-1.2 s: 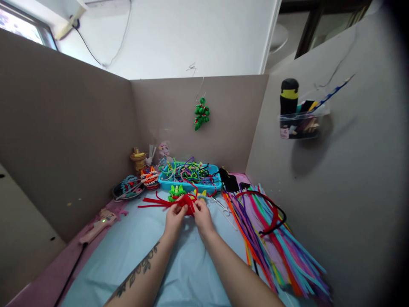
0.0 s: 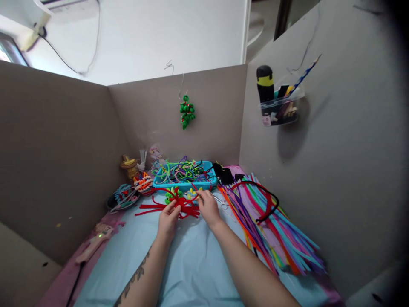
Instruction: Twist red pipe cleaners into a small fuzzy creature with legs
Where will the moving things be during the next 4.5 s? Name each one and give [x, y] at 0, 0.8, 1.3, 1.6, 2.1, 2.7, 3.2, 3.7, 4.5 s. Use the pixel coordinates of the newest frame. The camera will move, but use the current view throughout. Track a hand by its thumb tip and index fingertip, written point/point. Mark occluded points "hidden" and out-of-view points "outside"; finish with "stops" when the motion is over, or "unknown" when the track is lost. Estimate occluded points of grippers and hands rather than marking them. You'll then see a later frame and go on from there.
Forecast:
red pipe cleaner creature: [181, 202] [180, 201] [184, 203] [185, 204] [181, 201] [174, 199] [175, 200] [172, 200] [182, 203]
left hand: [181, 206]/[177, 200] [182, 206]/[178, 200] [184, 209]/[180, 203] [184, 209]/[181, 204] [181, 207]/[176, 200] [175, 204]/[170, 200] [174, 205]/[170, 201] [173, 204]/[168, 201] [182, 208]/[178, 206]
right hand: [201, 199]/[195, 193] [199, 197]/[196, 194] [198, 197]/[197, 195] [193, 203]/[195, 202] [190, 206]/[189, 206] [180, 215]/[175, 214] [176, 216]/[176, 217] [172, 238]/[161, 235] [189, 205]/[185, 206]

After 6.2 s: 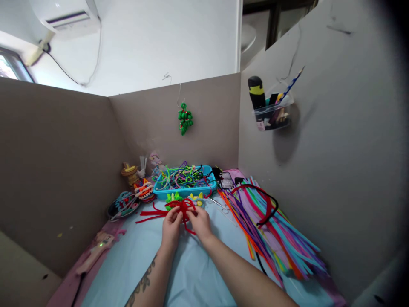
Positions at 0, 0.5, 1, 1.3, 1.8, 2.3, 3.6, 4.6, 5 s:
red pipe cleaner creature: [183, 206] [185, 207] [179, 206] [174, 207] [175, 208] [182, 205] [184, 206] [183, 210] [182, 211]
left hand: [183, 213]/[179, 207] [184, 213]/[181, 208] [179, 211]/[174, 206] [173, 210]/[169, 206] [175, 210]/[170, 206] [181, 212]/[177, 207] stops
right hand: [188, 211]/[186, 212] [189, 211]/[188, 215] [192, 214]/[185, 209] [179, 226]/[174, 226] [185, 214]/[183, 207] [186, 212]/[186, 208] [189, 207]/[191, 211] [192, 210]/[189, 204] [188, 212]/[185, 213]

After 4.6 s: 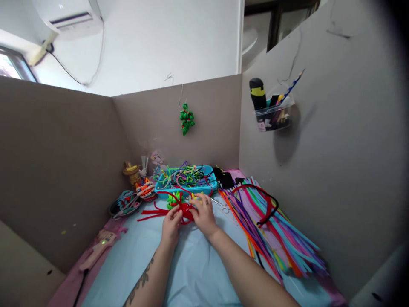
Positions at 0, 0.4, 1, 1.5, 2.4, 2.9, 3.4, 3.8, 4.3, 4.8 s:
red pipe cleaner creature: [184, 209] [183, 209] [183, 209] [184, 208] [188, 207] [189, 206] [188, 207] [192, 201] [188, 209] [186, 208]
left hand: [184, 211]/[180, 206] [184, 211]/[180, 209] [183, 211]/[179, 208] [184, 212]/[180, 209] [183, 210]/[179, 204] [192, 217]/[192, 215] [191, 216]/[191, 219] [182, 210]/[178, 207] [177, 209]/[177, 213] [177, 208]/[177, 206]
right hand: [193, 209]/[190, 203] [190, 211]/[187, 212] [191, 210]/[188, 209] [192, 210]/[189, 208] unknown

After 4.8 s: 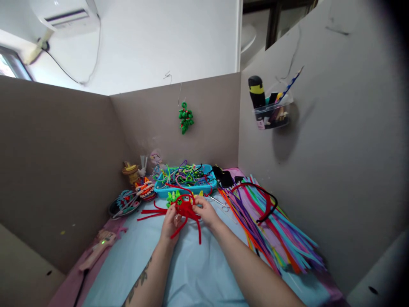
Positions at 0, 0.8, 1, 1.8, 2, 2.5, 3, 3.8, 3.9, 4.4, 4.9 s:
red pipe cleaner creature: [185, 207] [192, 200] [191, 200] [183, 207] [183, 206] [184, 206] [185, 207] [184, 208] [183, 208] [185, 209] [179, 206]
left hand: [177, 207]/[177, 205] [185, 211]/[179, 204] [183, 210]/[176, 203] [186, 212]/[180, 203] [187, 213]/[182, 204] [187, 213]/[181, 205] [186, 212]/[181, 205] [186, 212]/[180, 204] [186, 212]/[180, 204] [187, 214]/[182, 205] [180, 210]/[173, 204]
right hand: [191, 206]/[194, 208] [197, 201]/[199, 202] [196, 201]/[198, 204] [187, 209]/[191, 214] [188, 209]/[193, 215] [188, 209]/[192, 215] [202, 202]/[195, 196] [198, 205]/[191, 203] [196, 206]/[190, 205] [192, 208]/[194, 207] [192, 212]/[188, 209]

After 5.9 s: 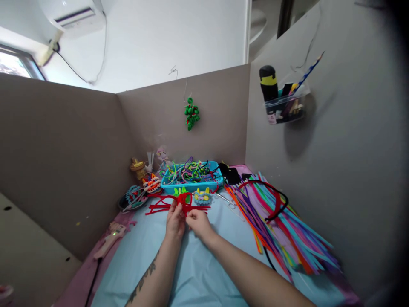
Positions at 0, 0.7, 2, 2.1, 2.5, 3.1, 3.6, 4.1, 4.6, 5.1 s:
left hand: [181, 204]/[176, 199] [189, 207]/[183, 199] [187, 205]/[181, 198] [185, 205]/[179, 199] [184, 205]/[176, 200] [181, 203]/[175, 199] [190, 207]/[185, 199] [192, 208]/[187, 201] [190, 206]/[187, 200] [188, 205]/[184, 201]
right hand: [189, 221]/[187, 223] [197, 206]/[193, 206] [192, 209]/[189, 200] [188, 213]/[189, 207] [189, 219]/[186, 216] [184, 225]/[180, 221] [196, 206]/[194, 207] [195, 205]/[194, 208] [196, 205]/[193, 206] [192, 207]/[191, 207]

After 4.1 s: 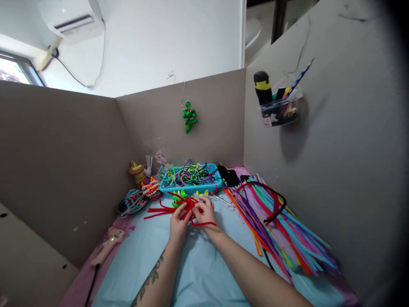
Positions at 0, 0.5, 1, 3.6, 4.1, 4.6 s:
right hand: [194, 208]/[193, 211] [196, 208]/[193, 209] [191, 210]/[191, 210] [200, 199]/[200, 204] [196, 204]/[196, 205] [197, 203]/[198, 206]

